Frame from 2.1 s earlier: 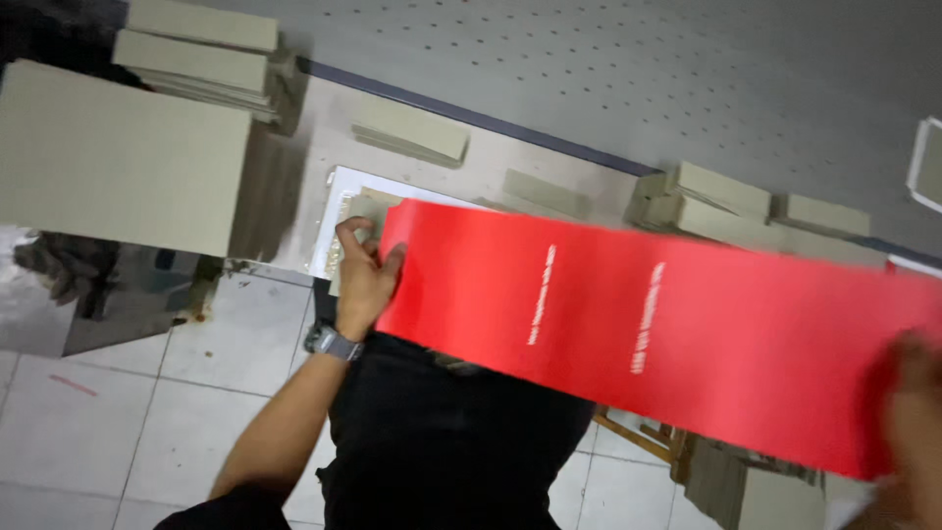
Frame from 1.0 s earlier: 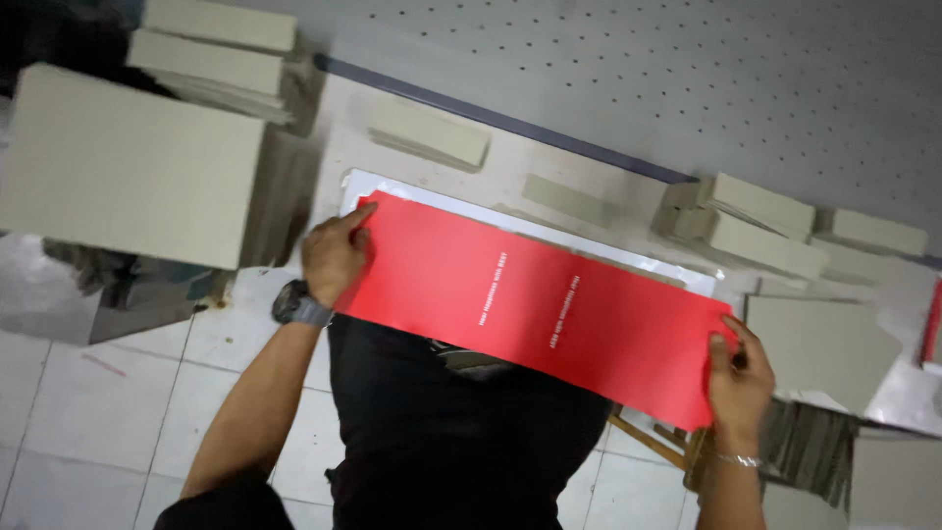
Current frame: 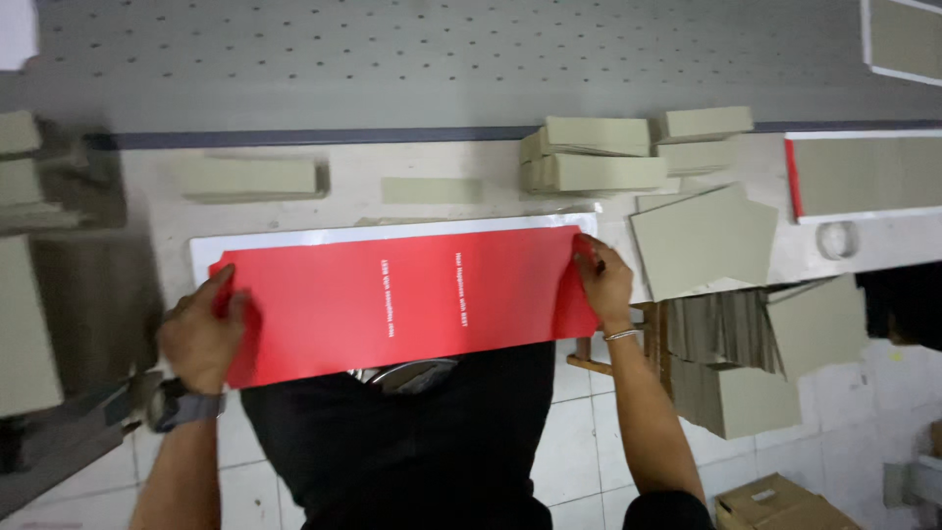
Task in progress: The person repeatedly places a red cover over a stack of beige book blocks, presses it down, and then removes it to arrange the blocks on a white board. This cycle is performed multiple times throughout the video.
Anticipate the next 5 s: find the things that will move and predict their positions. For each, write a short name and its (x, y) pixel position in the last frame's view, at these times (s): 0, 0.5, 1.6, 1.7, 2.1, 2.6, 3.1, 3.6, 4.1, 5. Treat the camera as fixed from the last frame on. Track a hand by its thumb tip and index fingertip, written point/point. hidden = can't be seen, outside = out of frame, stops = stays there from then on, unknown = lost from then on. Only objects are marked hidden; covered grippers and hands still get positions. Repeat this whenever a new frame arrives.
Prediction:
red cover sheet: (417, 299) (417, 310) (407, 314) (405, 315) (402, 318) (414, 318) (530, 193) (654, 108) stops
narrow cardboard spine strip: (431, 190) (431, 190) (431, 190) (431, 190) (431, 190) (431, 190) (431, 190) (431, 190) (441, 183) (403, 301)
left hand: (239, 292)/(226, 267) (280, 292)/(227, 267) (278, 294)/(230, 270) (277, 292)/(229, 266) (311, 391)/(260, 323) (220, 371)/(219, 335) (173, 87)/(184, 113) (360, 82)/(336, 66) (428, 186)/(424, 176) (422, 318)/(399, 306)
right hand: (582, 259)/(580, 235) (293, 302)/(317, 251) (372, 286)/(400, 240) (369, 286)/(398, 238) (515, 352)/(558, 287) (616, 317)/(626, 277) (818, 135)/(825, 131) (692, 118)/(711, 88) (616, 180)/(612, 147) (436, 326)/(449, 300)

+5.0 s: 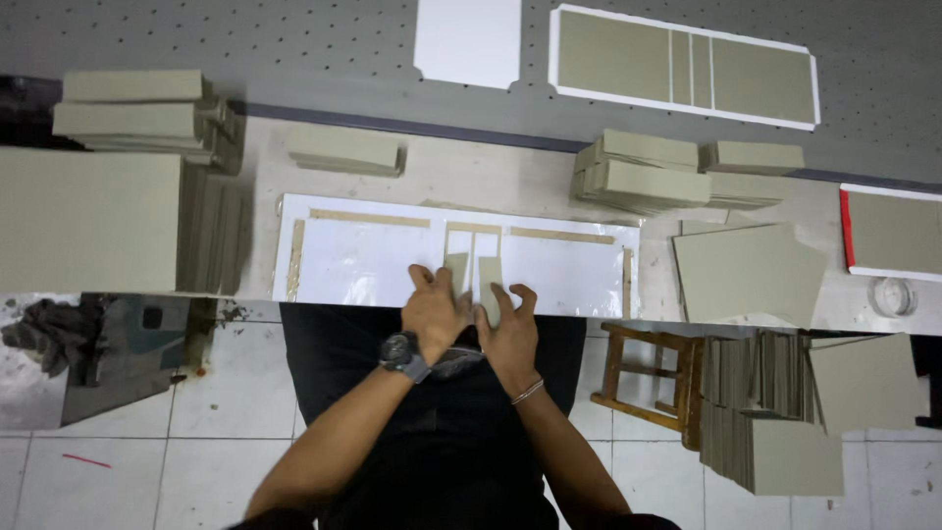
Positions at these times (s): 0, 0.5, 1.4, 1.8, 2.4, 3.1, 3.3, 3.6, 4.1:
beige cardboard panel: (746, 275) (746, 275) (746, 275) (746, 275) (761, 272) (819, 342) (868, 419) (816, 450) (641, 352)
beige cardboard panel: hidden hidden hidden hidden hidden (752, 263) (732, 259) (778, 269) (636, 156)
left hand: (469, 296)/(449, 284) (446, 304)/(452, 288) (474, 321)/(460, 248) (472, 316)/(461, 244) (613, 320)/(620, 272) (720, 302)/(725, 263) (701, 323)/(711, 282) (749, 290)/(778, 272) (545, 243)/(536, 218)
right hand: (480, 307)/(495, 286) (477, 304)/(484, 273) (480, 287)/(483, 256) (479, 284)/(484, 251) (729, 327)/(766, 290) (794, 392)/(817, 363) (805, 435)/(809, 433) (757, 459)/(751, 463) (615, 382)/(612, 409)

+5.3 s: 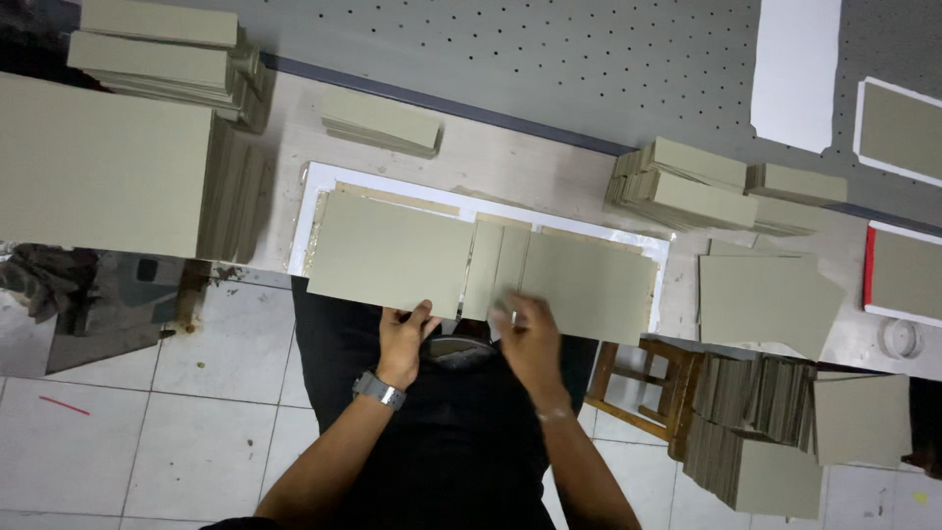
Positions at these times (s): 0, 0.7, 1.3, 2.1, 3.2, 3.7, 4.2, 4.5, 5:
red cover sheet: hidden outside outside outside outside (539, 140) (615, 293) (516, 295) (505, 286)
beige cardboard panel: (390, 253) (387, 256) (398, 250) (322, 237) (322, 237) (322, 237) (322, 237) hidden hidden
left hand: (430, 302)/(416, 300) (435, 321)/(413, 319) (456, 252)/(454, 223) (453, 249)/(446, 217) (449, 251)/(443, 221) (497, 169)/(456, 158) (388, 238)/(365, 225) (337, 226)/(344, 204) (336, 222)/(339, 200)
right hand: (486, 312)/(505, 296) (527, 265)/(541, 233) (538, 270)/(556, 244) (451, 109)/(467, 61) outside unknown

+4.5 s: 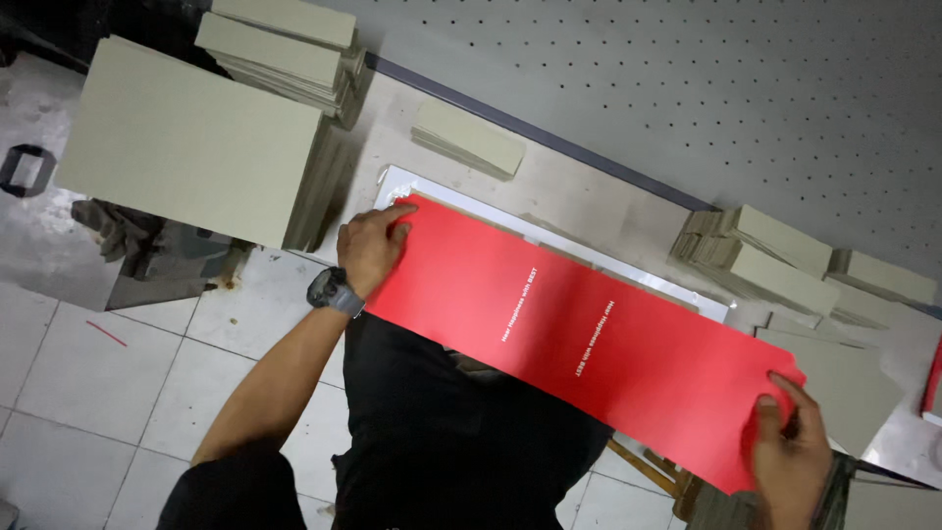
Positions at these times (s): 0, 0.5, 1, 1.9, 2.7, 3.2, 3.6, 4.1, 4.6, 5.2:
red cover sheet: (567, 331) (556, 316) (549, 308) (543, 308) (549, 304) (549, 307) (550, 311) (550, 305) (549, 309) (596, 322)
left hand: (403, 227)/(413, 207) (401, 222)/(408, 201) (396, 222)/(404, 201) (394, 221)/(395, 201) (426, 235)/(406, 200) (414, 231)/(408, 201) (415, 230)/(405, 202) (417, 231)/(408, 201) (431, 338)/(436, 270) (389, 241)/(395, 227)
right hand: (771, 402)/(777, 379) (745, 386)/(752, 366) (725, 369)/(730, 349) (695, 350)/(702, 326) (485, 264)/(519, 242) (570, 301)/(609, 282) (592, 312)/(636, 296) (505, 278)/(546, 249) (591, 398)/(654, 354) (754, 395)/(764, 387)

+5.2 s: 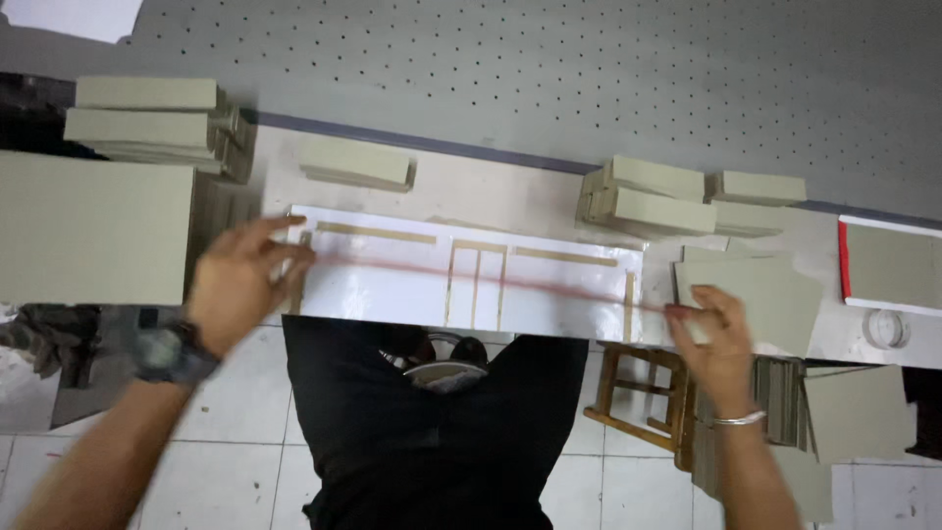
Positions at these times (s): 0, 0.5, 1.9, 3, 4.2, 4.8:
red cover sheet: (486, 283) (789, 128) stops
narrow cardboard spine strip: hidden hidden (533, 292) (461, 306) (463, 295) (463, 295)
narrow cardboard spine strip: hidden hidden (552, 290) (488, 310) (490, 297) (490, 297)
beige cardboard panel: (758, 299) (758, 299) (758, 299) (758, 299) (735, 303) (825, 387)
right hand: (671, 318)/(677, 308) (787, 63)/(821, 61) (553, 278)/(553, 274) (480, 305)/(486, 274) (733, 356)/(750, 317) (812, 442)/(842, 408)

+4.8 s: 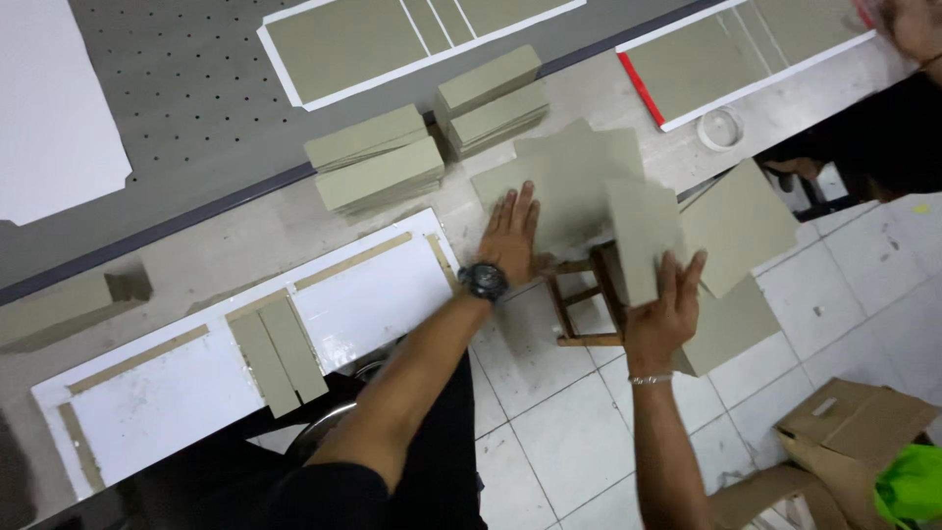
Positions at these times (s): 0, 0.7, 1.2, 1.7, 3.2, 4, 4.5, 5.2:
red cover sheet: (52, 103) (52, 103) (52, 103) (52, 103) (174, 57) (19, 142) (71, 274) (139, 447)
beige cardboard panel: (648, 240) (669, 326) (427, 341) (371, 317) (350, 316) (350, 316) (350, 316) hidden
beige cardboard panel: (542, 191) (557, 216) (165, 403) (120, 436) (136, 421) (136, 421) (136, 421) hidden
left hand: (544, 248)/(533, 205) (546, 230)/(538, 229) (159, 472)/(178, 448) (118, 501)/(149, 472) (211, 450)/(198, 410) (213, 451)/(202, 408) (164, 353)/(123, 345) (91, 452)/(69, 419)
right hand: (665, 298)/(665, 254) (659, 374)/(678, 352) (455, 367)/(421, 361) (397, 345)/(356, 343) (239, 163)/(241, 111) outside unknown

